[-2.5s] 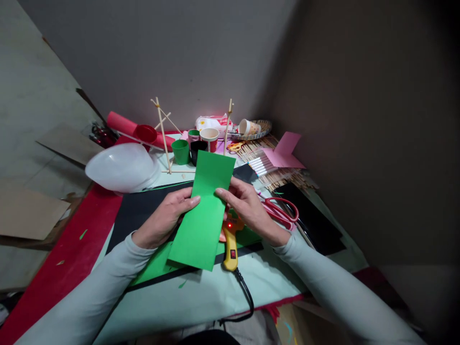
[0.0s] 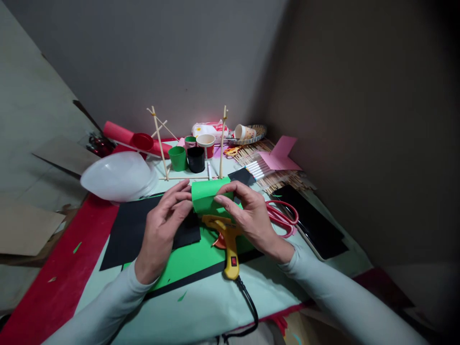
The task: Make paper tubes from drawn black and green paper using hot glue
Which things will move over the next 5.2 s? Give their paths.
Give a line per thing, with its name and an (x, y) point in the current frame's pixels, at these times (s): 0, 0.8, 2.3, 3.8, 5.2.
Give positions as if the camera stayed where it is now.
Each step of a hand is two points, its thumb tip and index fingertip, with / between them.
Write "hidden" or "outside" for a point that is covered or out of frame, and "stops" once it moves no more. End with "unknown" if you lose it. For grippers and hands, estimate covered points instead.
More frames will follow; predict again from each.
green paper strip: (210, 196) (211, 200) (195, 165) (192, 186) (164, 208)
black paper tube: (196, 159) (196, 159) (196, 159) (166, 182) (137, 223)
right hand: (215, 197)/(220, 200) (214, 204)/(227, 178) (197, 166)/(198, 170) (202, 184)/(205, 186) (183, 205)/(187, 205)

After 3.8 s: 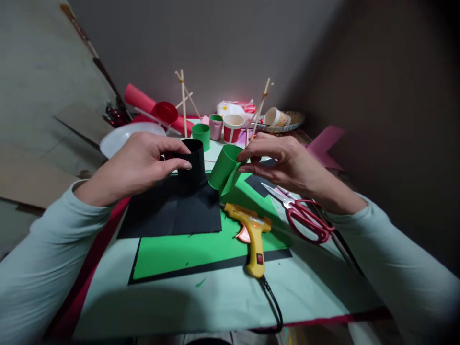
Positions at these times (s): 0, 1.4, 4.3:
green paper strip: (225, 169) (197, 190) hidden
black paper tube: (191, 160) (158, 203) (219, 141)
left hand: (191, 163)/(191, 159) (147, 190)/(158, 189) unknown
right hand: (238, 168)/(240, 171) (221, 191)/(225, 191) (218, 150)/(219, 141)

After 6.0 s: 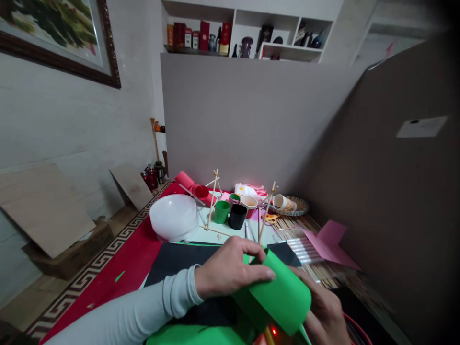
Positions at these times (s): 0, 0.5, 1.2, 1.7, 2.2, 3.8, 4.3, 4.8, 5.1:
green paper strip: (279, 290) (267, 274) (240, 253) (244, 254) (246, 258) (248, 255) (247, 264) (247, 266) (244, 259)
wheel of red paper tubes: (197, 190) (197, 190) (197, 190) (197, 190) (195, 191) (188, 157) (193, 171) (195, 182) (187, 187)
left hand: (279, 276)/(260, 273) (262, 270)/(249, 265) (235, 234)/(228, 246) (239, 244)/(243, 249) (241, 254)/(243, 256) (240, 254)/(237, 259) (239, 252)/(246, 257) (239, 252)/(244, 255) (238, 248)/(237, 255)

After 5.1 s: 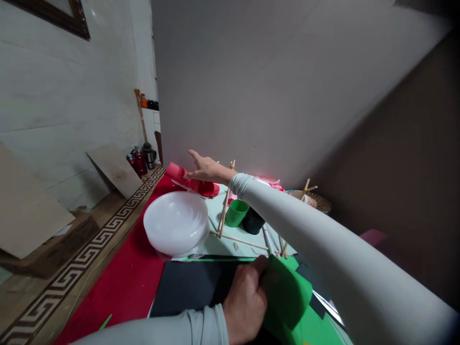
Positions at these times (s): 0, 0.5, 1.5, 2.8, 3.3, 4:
green paper strip: (287, 292) (270, 265) (331, 336) (331, 344) (325, 334) (335, 334)
left hand: (275, 274)/(273, 283) (267, 252)/(262, 255) (303, 337)/(287, 343) outside outside (295, 343)/(279, 318)
right hand: (183, 169)/(184, 162) (327, 235)/(308, 209) outside/(347, 317) outside/(349, 320) outside/(350, 334) outside/(365, 306)

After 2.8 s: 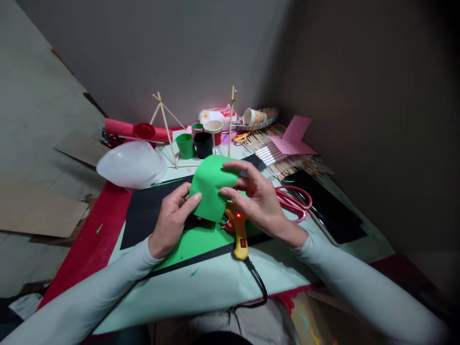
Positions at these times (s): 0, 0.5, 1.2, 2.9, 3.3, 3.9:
green paper strip: (213, 186) (209, 182) (215, 180) hidden (166, 268) (179, 255)
yellow hot glue gun: (239, 224) (239, 224) (239, 224) (239, 224) (234, 218) (240, 214)
left hand: (204, 194)/(203, 199) (199, 204)/(202, 200) (194, 193)/(193, 188) unknown
right hand: (219, 191)/(223, 170) (218, 197)/(216, 174) (227, 177)/(233, 158) (239, 256)/(229, 239) (232, 245)/(228, 233) (236, 233)/(237, 242)

